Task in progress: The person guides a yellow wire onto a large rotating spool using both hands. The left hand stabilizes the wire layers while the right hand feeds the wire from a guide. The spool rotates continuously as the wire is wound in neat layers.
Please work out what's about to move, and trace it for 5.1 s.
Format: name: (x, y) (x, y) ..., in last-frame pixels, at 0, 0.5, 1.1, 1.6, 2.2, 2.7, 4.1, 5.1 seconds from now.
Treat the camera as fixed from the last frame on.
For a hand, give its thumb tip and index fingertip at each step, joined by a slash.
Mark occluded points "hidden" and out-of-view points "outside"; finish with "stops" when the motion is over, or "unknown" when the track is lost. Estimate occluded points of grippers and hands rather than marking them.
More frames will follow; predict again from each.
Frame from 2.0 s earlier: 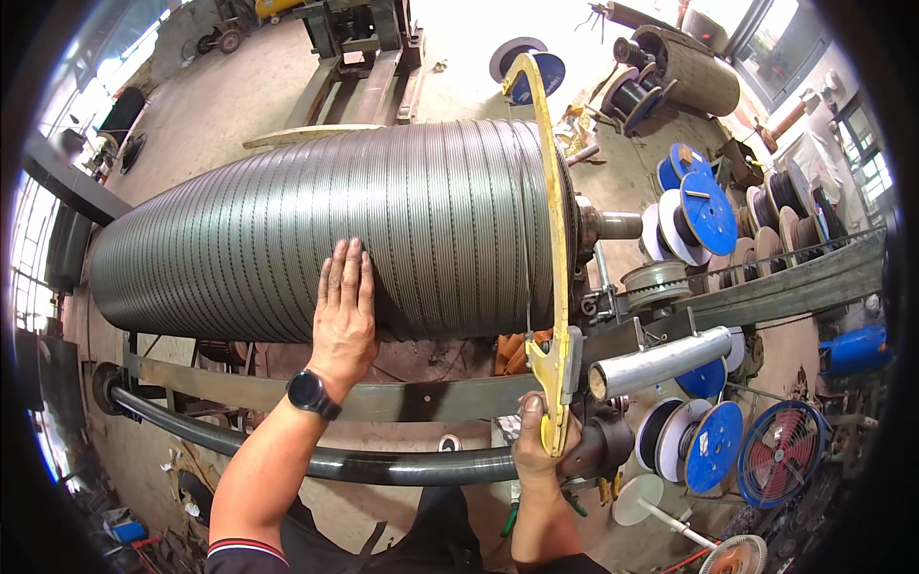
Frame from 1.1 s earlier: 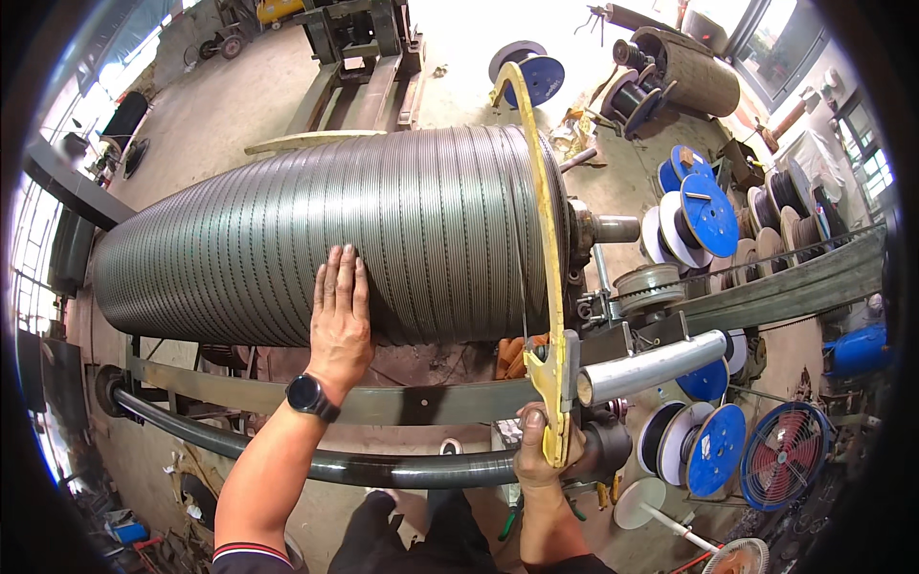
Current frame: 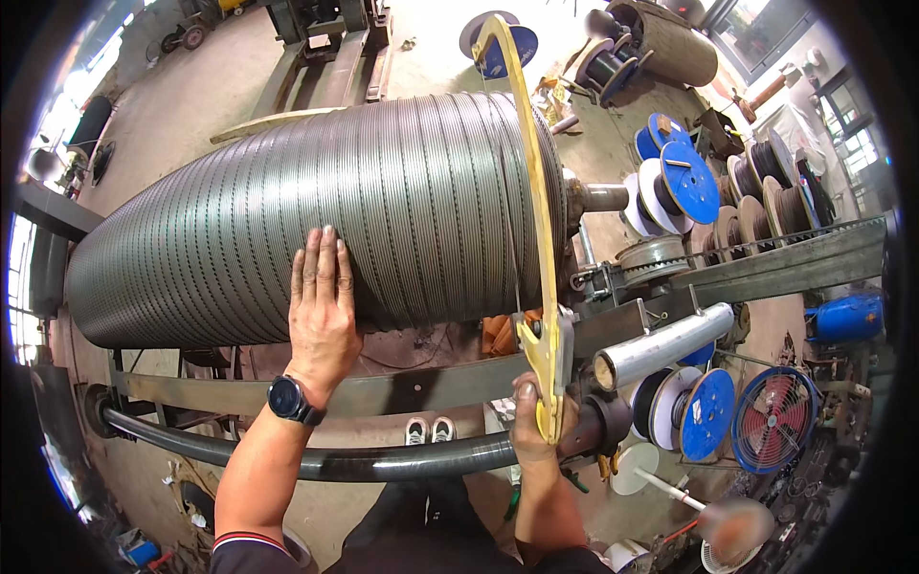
yellow hacksaw: (544, 237) (556, 249) (549, 239) (546, 260) (555, 231) (549, 241) (544, 236) (547, 254)
right hand: (523, 385)/(525, 382) (521, 392)/(519, 391) (515, 384)/(520, 385) (517, 402)/(521, 400) (517, 367)/(521, 364) (526, 381)/(521, 383) (524, 383)/(531, 384) (527, 405)/(533, 405)

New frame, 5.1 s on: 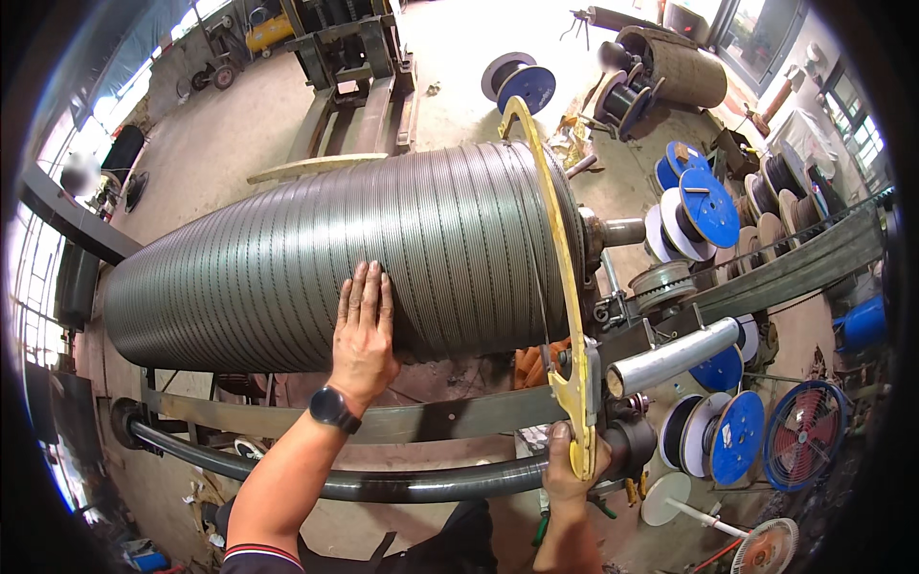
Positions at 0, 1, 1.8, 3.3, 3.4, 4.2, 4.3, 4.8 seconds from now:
yellow hacksaw: (569, 287) (570, 254) (564, 277) (571, 273) (570, 275) (578, 270) (569, 235) (562, 253)
left hand: (391, 344)/(383, 276) (381, 340)/(386, 279) (378, 342)/(385, 279) (407, 358)/(396, 313) (410, 359)/(396, 314) (398, 355)/(400, 314) (399, 357)/(397, 315) (399, 359)/(397, 322)
right hand: (552, 427)/(559, 427) (558, 393)/(562, 394) (550, 417)/(554, 420) (557, 416)/(555, 418) (557, 414)/(553, 419) (560, 406)/(555, 414) (559, 369)/(552, 377) (548, 387)/(550, 390)

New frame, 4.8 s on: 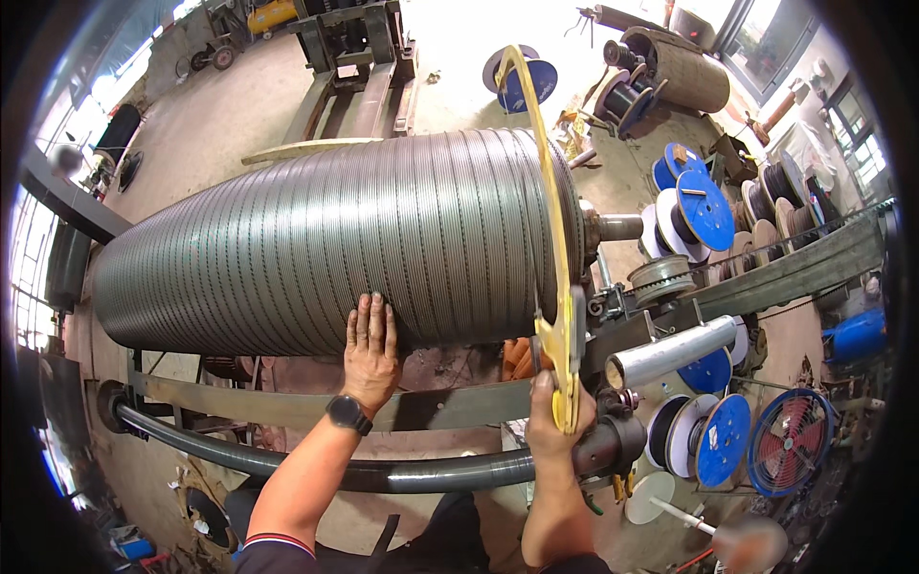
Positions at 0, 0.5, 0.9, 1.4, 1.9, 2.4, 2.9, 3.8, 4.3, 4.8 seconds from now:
yellow hacksaw: (559, 241) (557, 283) (562, 264) (568, 227) (568, 233) (563, 260) (563, 244) (552, 226) (564, 263) (562, 259)
left hand: (387, 344)/(387, 306) (388, 363)/(390, 327) (383, 352)/(378, 291) (381, 326)/(390, 255) (391, 321)/(389, 242) (383, 311)/(390, 235) (387, 306)/(393, 234) (384, 303)/(392, 235) (385, 319)/(392, 257) (395, 323)/(398, 273)
right hand: (539, 377)/(542, 380) (539, 421)/(536, 420) (531, 402)/(532, 404) (541, 364)/(541, 368) (542, 374)/(541, 374) (539, 402)/(540, 404) (538, 384)/(540, 379) (537, 360)/(539, 360) (537, 407)/(539, 408) (536, 403)/(541, 401)

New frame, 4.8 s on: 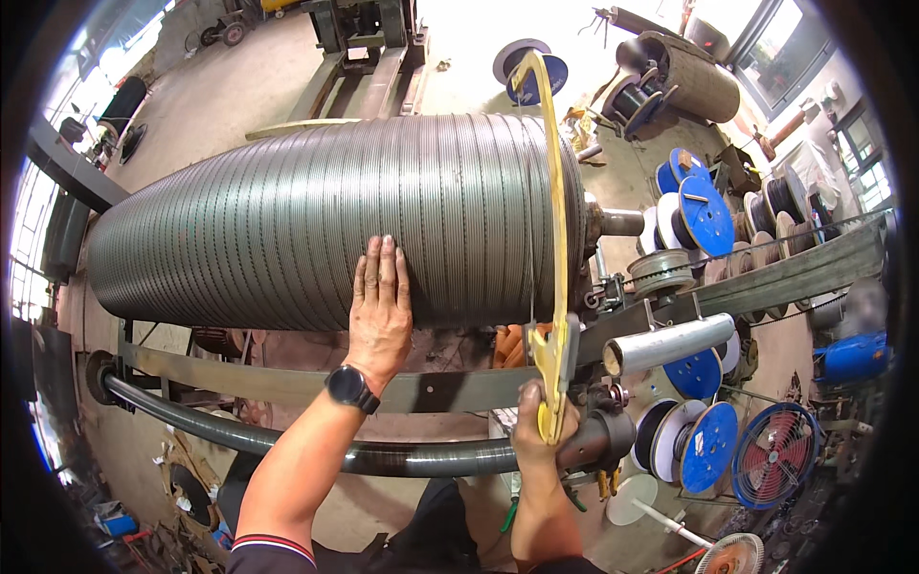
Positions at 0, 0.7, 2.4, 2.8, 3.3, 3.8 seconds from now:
yellow hacksaw: (560, 247) (565, 266) (559, 255) (547, 251) (554, 221) (564, 216)
left hand: (389, 301)/(396, 250) (391, 302)/(397, 251) (392, 305)/(399, 260) (389, 316)/(394, 273) (396, 329)/(400, 276) (397, 292)/(391, 201)
right hand: (526, 389)/(531, 388) (527, 402)/(529, 402) (534, 390)/(532, 390) (527, 392)/(526, 394) (529, 355)/(531, 350) (531, 345)/(532, 344)

